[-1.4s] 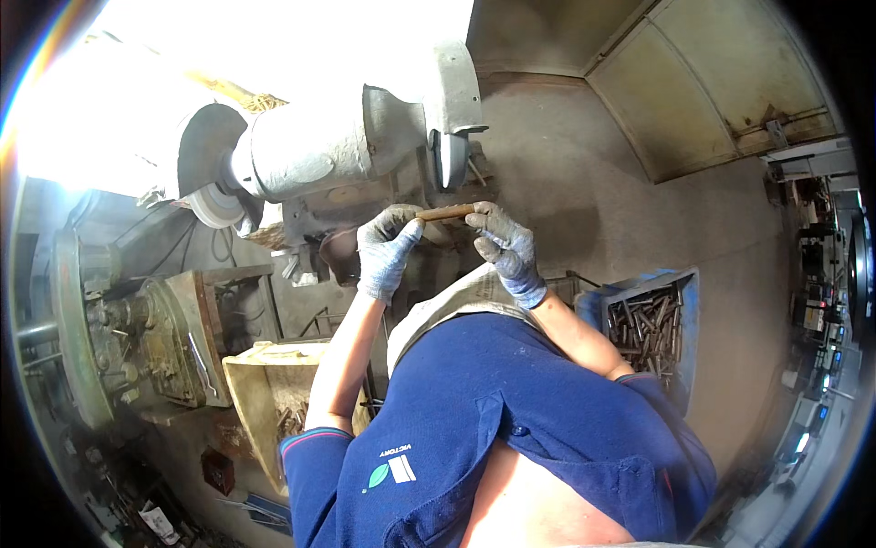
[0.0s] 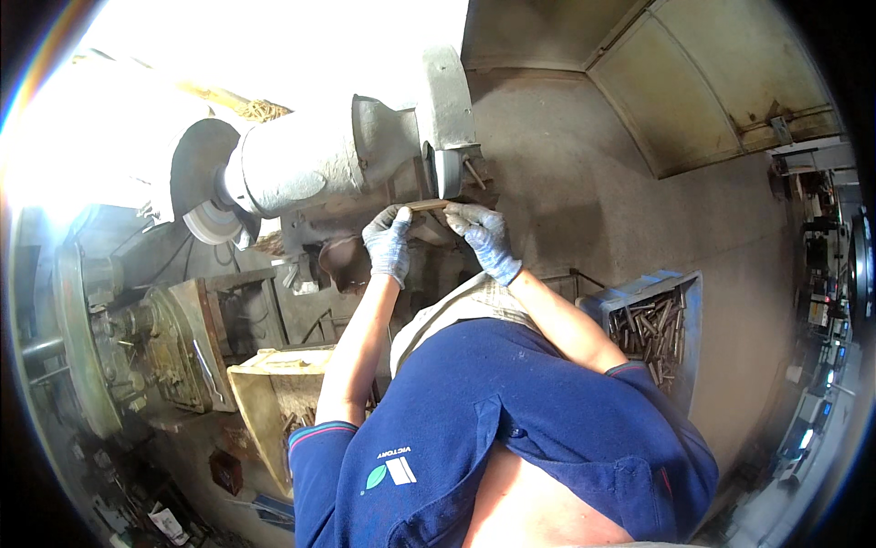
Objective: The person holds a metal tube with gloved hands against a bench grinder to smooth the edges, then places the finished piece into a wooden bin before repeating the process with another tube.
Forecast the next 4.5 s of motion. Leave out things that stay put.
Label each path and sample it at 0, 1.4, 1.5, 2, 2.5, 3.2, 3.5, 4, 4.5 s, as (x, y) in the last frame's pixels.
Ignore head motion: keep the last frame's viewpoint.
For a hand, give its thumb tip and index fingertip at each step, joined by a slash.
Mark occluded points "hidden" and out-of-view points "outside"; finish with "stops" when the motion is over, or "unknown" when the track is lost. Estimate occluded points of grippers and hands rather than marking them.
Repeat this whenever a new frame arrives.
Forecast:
perforated metal tube: (427, 205) (443, 234) (445, 233) (464, 199) (459, 199) (466, 232) (562, 252) hidden hidden
left hand: (407, 211)/(409, 209) (415, 245)/(417, 236) (415, 243)/(417, 236) (437, 203)/(441, 205) (432, 203)/(435, 207) (435, 245)/(430, 233) (460, 242)/(459, 232) (407, 264)/(405, 257) (283, 386)/(278, 379)
right hand: (450, 219)/(451, 212) (465, 284)/(471, 244) (465, 283)/(473, 243) (478, 215)/(481, 205) (473, 214)/(473, 210) (482, 281)/(492, 243) (560, 288)/(575, 268) (655, 350)/(665, 354) (537, 264)/(540, 254)

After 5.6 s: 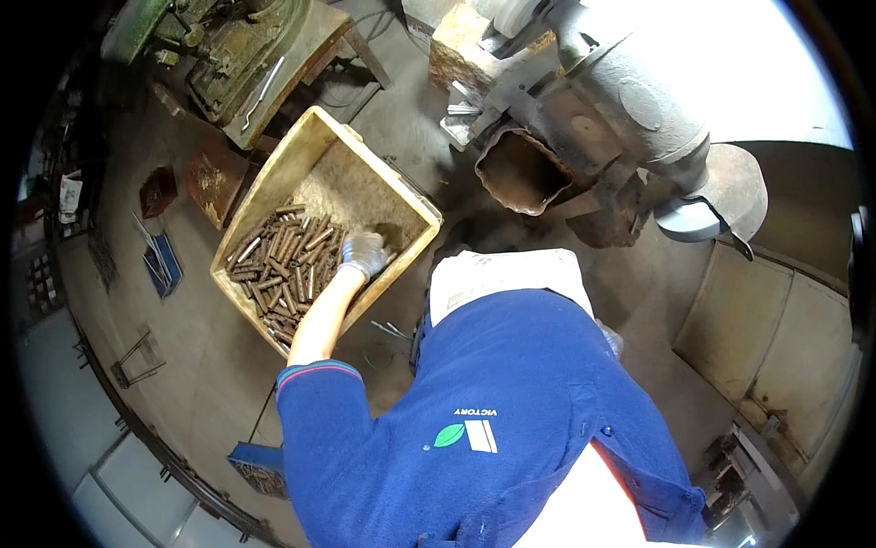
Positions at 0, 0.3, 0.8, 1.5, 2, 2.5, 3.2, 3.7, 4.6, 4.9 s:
perforated metal tube: hidden (354, 200) (604, 241) (656, 254) (653, 240) (650, 235) (644, 232) (633, 208) (653, 243) (649, 239)
left hand: (388, 249)/(374, 245) (352, 203)/(358, 207) (593, 234)/(586, 237) (638, 238)/(636, 232) (640, 226)/(640, 226) (637, 218)/(638, 221) (634, 212)/(633, 217) (621, 193)/(621, 195) (637, 224)/(633, 223) (632, 221)/(631, 221)
right hand: (595, 323)/(594, 324) (609, 321)/(605, 318) (610, 284)/(627, 254) (650, 287)/(657, 276) (645, 270)/(651, 261) (655, 261)/(654, 253) (646, 252)/(641, 247) (635, 233)/(633, 228) (646, 285)/(652, 267) (639, 272)/(650, 262)

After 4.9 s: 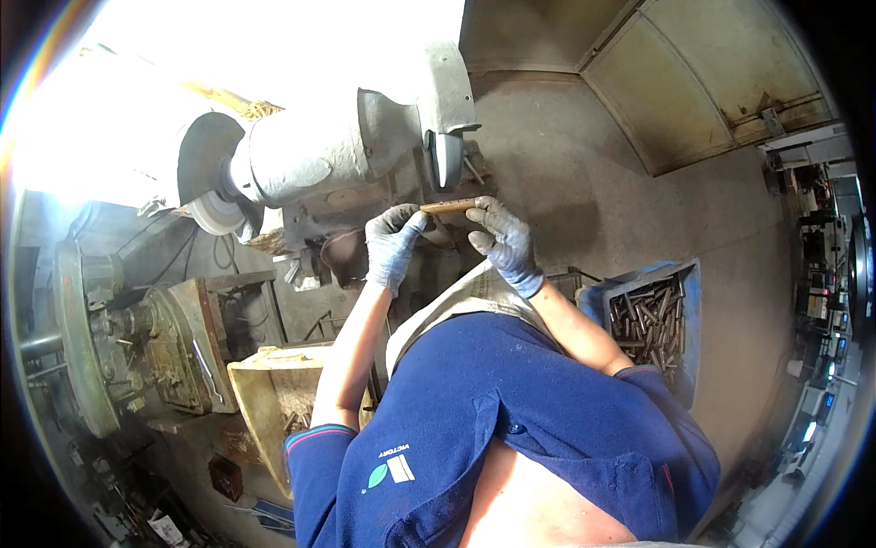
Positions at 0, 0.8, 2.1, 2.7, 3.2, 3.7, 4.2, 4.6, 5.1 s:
perforated metal tube: (449, 205) (458, 193) (426, 198) (446, 217) (461, 192) (430, 194) (471, 221) (520, 236) (663, 345)
left hand: (422, 216)/(424, 214) (436, 197)/(441, 197) (404, 206)/(407, 204) (417, 234)/(416, 221) (437, 197)/(442, 199) (409, 196)/(411, 197) (437, 233)/(439, 221) (483, 243)/(484, 226) (436, 248)/(428, 259)
right hand: (469, 236)/(472, 216) (477, 204)/(478, 200) (446, 219)/(448, 206) (466, 258)/(474, 225) (480, 208)/(481, 201) (452, 207)/(451, 202) (492, 267)/(496, 232) (528, 292)/(547, 257) (657, 358)/(658, 357)

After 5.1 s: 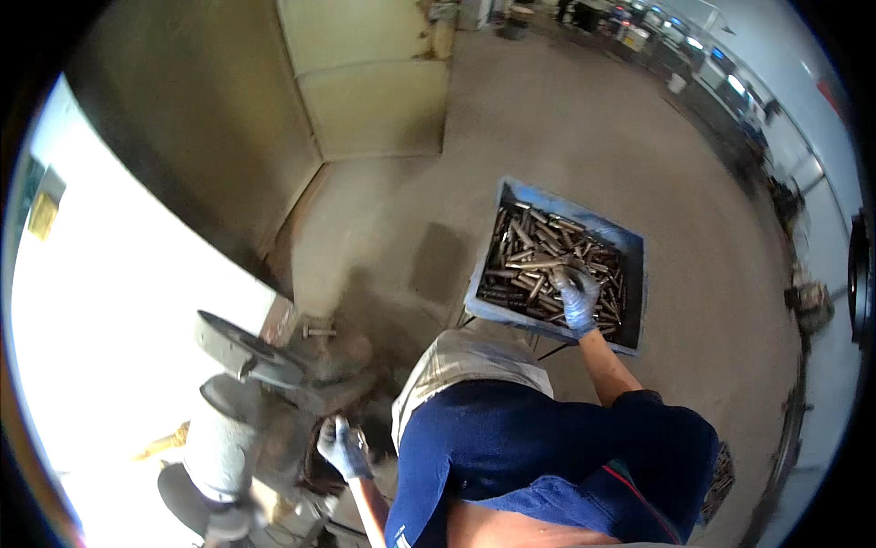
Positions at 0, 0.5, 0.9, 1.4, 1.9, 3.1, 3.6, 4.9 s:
perforated metal tube: hidden hidden hidden hidden hidden (333, 476) (319, 400) (307, 387)
left hand: (339, 416)/(344, 427) (349, 441)/(350, 439) outside (438, 538)/(435, 539) (457, 529)/(456, 529) (311, 473)/(315, 444) (319, 425)/(316, 421) (302, 402)/(303, 399)
right hand: (554, 277)/(555, 273) (435, 323)/(437, 308) (426, 338)/(429, 335) (396, 312)/(403, 308) (418, 306)/(422, 302) (347, 467)/(332, 459) (336, 391)/(330, 388) (321, 377)/(320, 376)

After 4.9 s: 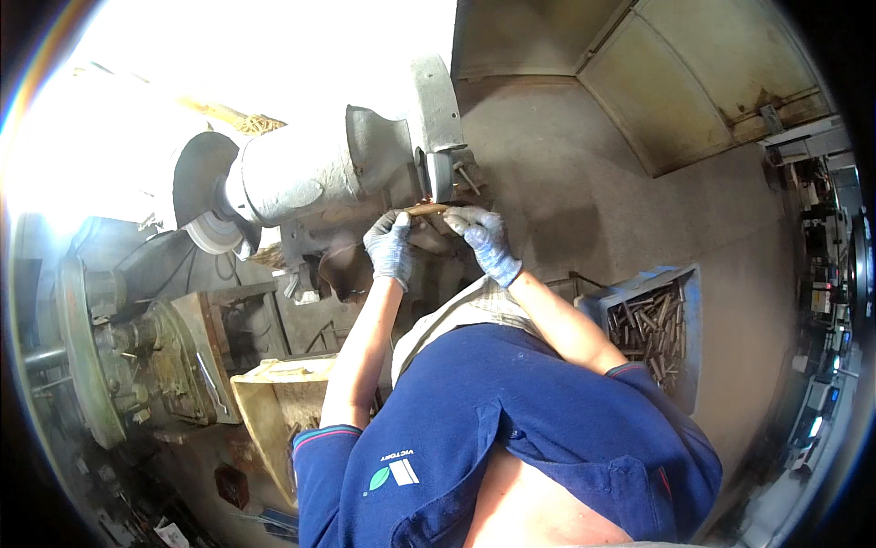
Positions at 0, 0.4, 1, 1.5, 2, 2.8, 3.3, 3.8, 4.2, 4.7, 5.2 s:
perforated metal tube: (428, 210) (442, 206) (425, 225) (439, 231) (443, 207) (427, 207) (436, 235) (441, 239) (446, 233) (458, 208) (431, 208)
left hand: (406, 214)/(409, 213) (420, 210)/(424, 210) (401, 239)/(402, 233) (409, 245)/(412, 240) (420, 211)/(425, 211) (408, 214)/(411, 215) (399, 235)/(403, 238) (412, 243)/(415, 243) (420, 241)/(423, 238) (435, 216)/(439, 217) (411, 213)/(413, 212)
right hand: (453, 219)/(451, 216) (463, 215)/(462, 214) (451, 257)/(448, 230) (464, 273)/(466, 239) (463, 220)/(464, 213) (451, 218)/(449, 212) (458, 282)/(463, 244) (467, 286)/(468, 251) (470, 269)/(473, 240) (477, 224)/(476, 214) (453, 219)/(454, 214)

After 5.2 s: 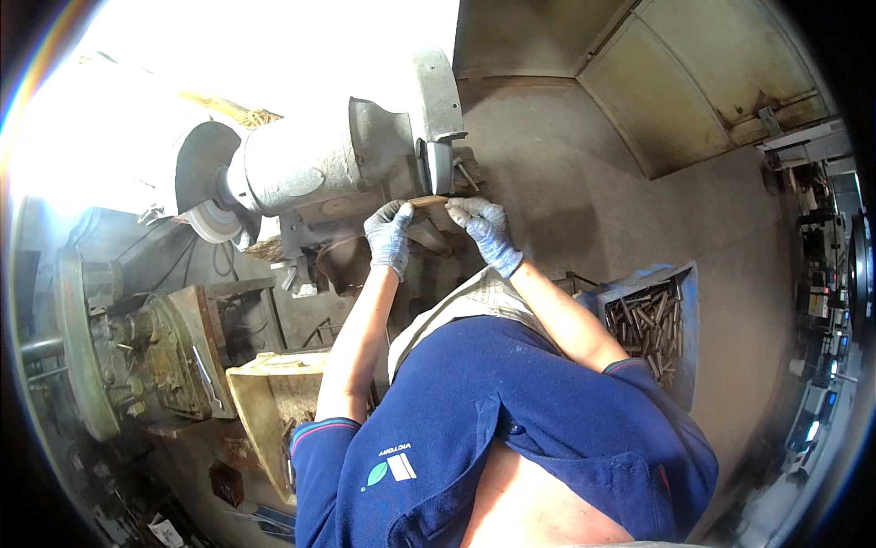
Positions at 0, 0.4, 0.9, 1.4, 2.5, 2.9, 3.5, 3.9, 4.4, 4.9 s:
perforated metal tube: (430, 201) (453, 197) (422, 200) (464, 224) hidden hidden hidden hidden hidden hidden
perforated metal tube: hidden hidden hidden hidden hidden hidden hidden hidden (307, 389) (378, 291)
left hand: (409, 206)/(412, 206) (429, 200)/(432, 203) (401, 204)/(404, 205) (433, 236)/(432, 223) (339, 299)/(337, 289) (335, 409)/(331, 405) (368, 404)/(362, 405) (376, 398)/(375, 398) (301, 398)/(305, 393) (372, 285)/(381, 284)
right hand: (452, 212)/(452, 207) (469, 205)/(470, 210) (444, 208)/(442, 206) (486, 270)/(489, 234) (586, 276)/(590, 271) (538, 263)/(543, 262) (525, 266)/(527, 266) (543, 267)/(542, 273) (520, 284)/(522, 280) (412, 333)/(396, 325)

